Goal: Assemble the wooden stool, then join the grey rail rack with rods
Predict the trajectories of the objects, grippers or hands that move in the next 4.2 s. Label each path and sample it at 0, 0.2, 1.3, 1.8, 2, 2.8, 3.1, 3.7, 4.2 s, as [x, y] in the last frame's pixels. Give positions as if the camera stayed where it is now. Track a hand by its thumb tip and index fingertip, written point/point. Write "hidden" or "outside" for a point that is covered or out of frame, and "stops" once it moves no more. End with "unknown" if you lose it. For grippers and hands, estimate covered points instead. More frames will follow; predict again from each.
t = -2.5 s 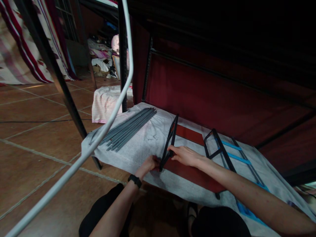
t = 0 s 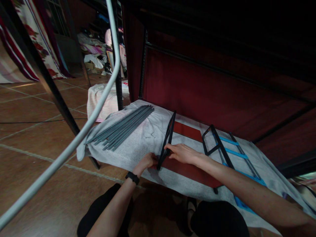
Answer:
large red-brown wooden board: [191, 172] [190, 172] [190, 172] [189, 173] [189, 172] [191, 172] [200, 171] [203, 171] [205, 170]
left hand: [157, 165]/[158, 167] [157, 165]/[157, 167] [157, 167]/[158, 167] [155, 167]/[158, 166] [155, 166]/[159, 165] [158, 157]/[161, 157] [165, 148]/[169, 149] [166, 149]/[167, 148] [159, 144]/[160, 141]
right hand: [170, 158]/[165, 152] [170, 158]/[165, 152] [170, 158]/[165, 152] [169, 158]/[164, 153] [169, 159]/[164, 153] [168, 157]/[162, 152] [172, 157]/[168, 143] [174, 157]/[165, 146] [175, 156]/[163, 149]

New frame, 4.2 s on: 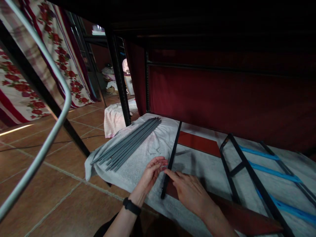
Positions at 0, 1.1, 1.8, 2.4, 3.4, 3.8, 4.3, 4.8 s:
large red-brown wooden board: [222, 211] [210, 202] [201, 206] [204, 207] [219, 207] stops
small silver screw: [163, 167] [159, 164] [162, 175] [164, 175] stops
left hand: [160, 165]/[162, 160] [158, 169]/[158, 168] [162, 177]/[162, 177] [163, 176]/[163, 177] [162, 175]/[165, 178] stops
right hand: [178, 183]/[164, 172] [176, 184]/[165, 172] [175, 184]/[165, 172] [176, 183]/[166, 169] [176, 181]/[169, 180] [176, 182]/[169, 178] stops

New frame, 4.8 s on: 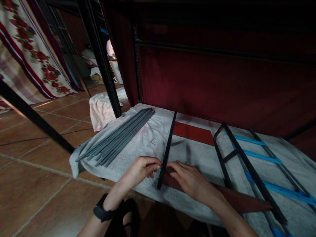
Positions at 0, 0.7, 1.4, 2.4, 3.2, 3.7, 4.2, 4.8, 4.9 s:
large red-brown wooden board: [218, 195] [214, 194] [209, 198] [214, 195] stops
left hand: [160, 166]/[161, 170] [160, 168]/[160, 171] [163, 169]/[159, 168] [161, 164]/[157, 166] [163, 168]/[157, 167] [163, 170]/[160, 163] [163, 170]/[160, 167] stops
right hand: [173, 174]/[165, 170] [174, 175]/[165, 170] [174, 175]/[167, 170] [171, 175]/[160, 165] [172, 175]/[162, 162] [171, 174]/[160, 163] [172, 174]/[166, 172] [173, 174]/[166, 165] [173, 174]/[164, 161]

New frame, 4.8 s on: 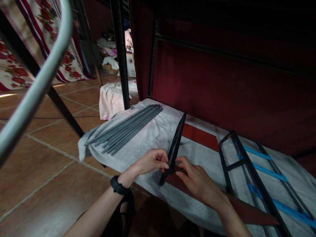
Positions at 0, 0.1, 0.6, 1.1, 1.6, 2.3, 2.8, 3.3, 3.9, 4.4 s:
right hand: [180, 172]/[173, 163] [180, 172]/[172, 159] [179, 172]/[168, 160] [180, 172]/[169, 160] [180, 172]/[169, 160] [179, 172]/[169, 160] [179, 172]/[170, 159] [180, 172]/[170, 159] [179, 171]/[177, 168] [179, 171]/[177, 173]

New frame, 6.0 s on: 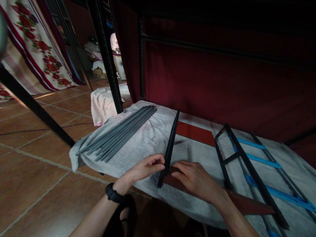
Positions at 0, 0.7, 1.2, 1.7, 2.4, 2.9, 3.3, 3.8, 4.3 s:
large red-brown wooden board: [218, 195] [218, 195] [213, 196] [210, 195] [209, 195] [214, 195] [216, 195] stops
left hand: [167, 167]/[162, 168] [165, 164]/[161, 168] [167, 165]/[160, 171] [166, 163]/[161, 170] [166, 165]/[161, 173] [166, 165]/[160, 173] [166, 165]/[161, 172] [166, 164]/[160, 171] [166, 161]/[161, 171]
right hand: [174, 172]/[175, 175] [174, 172]/[174, 175] [175, 173]/[167, 169] [175, 173]/[166, 169] [174, 172]/[171, 174] stops

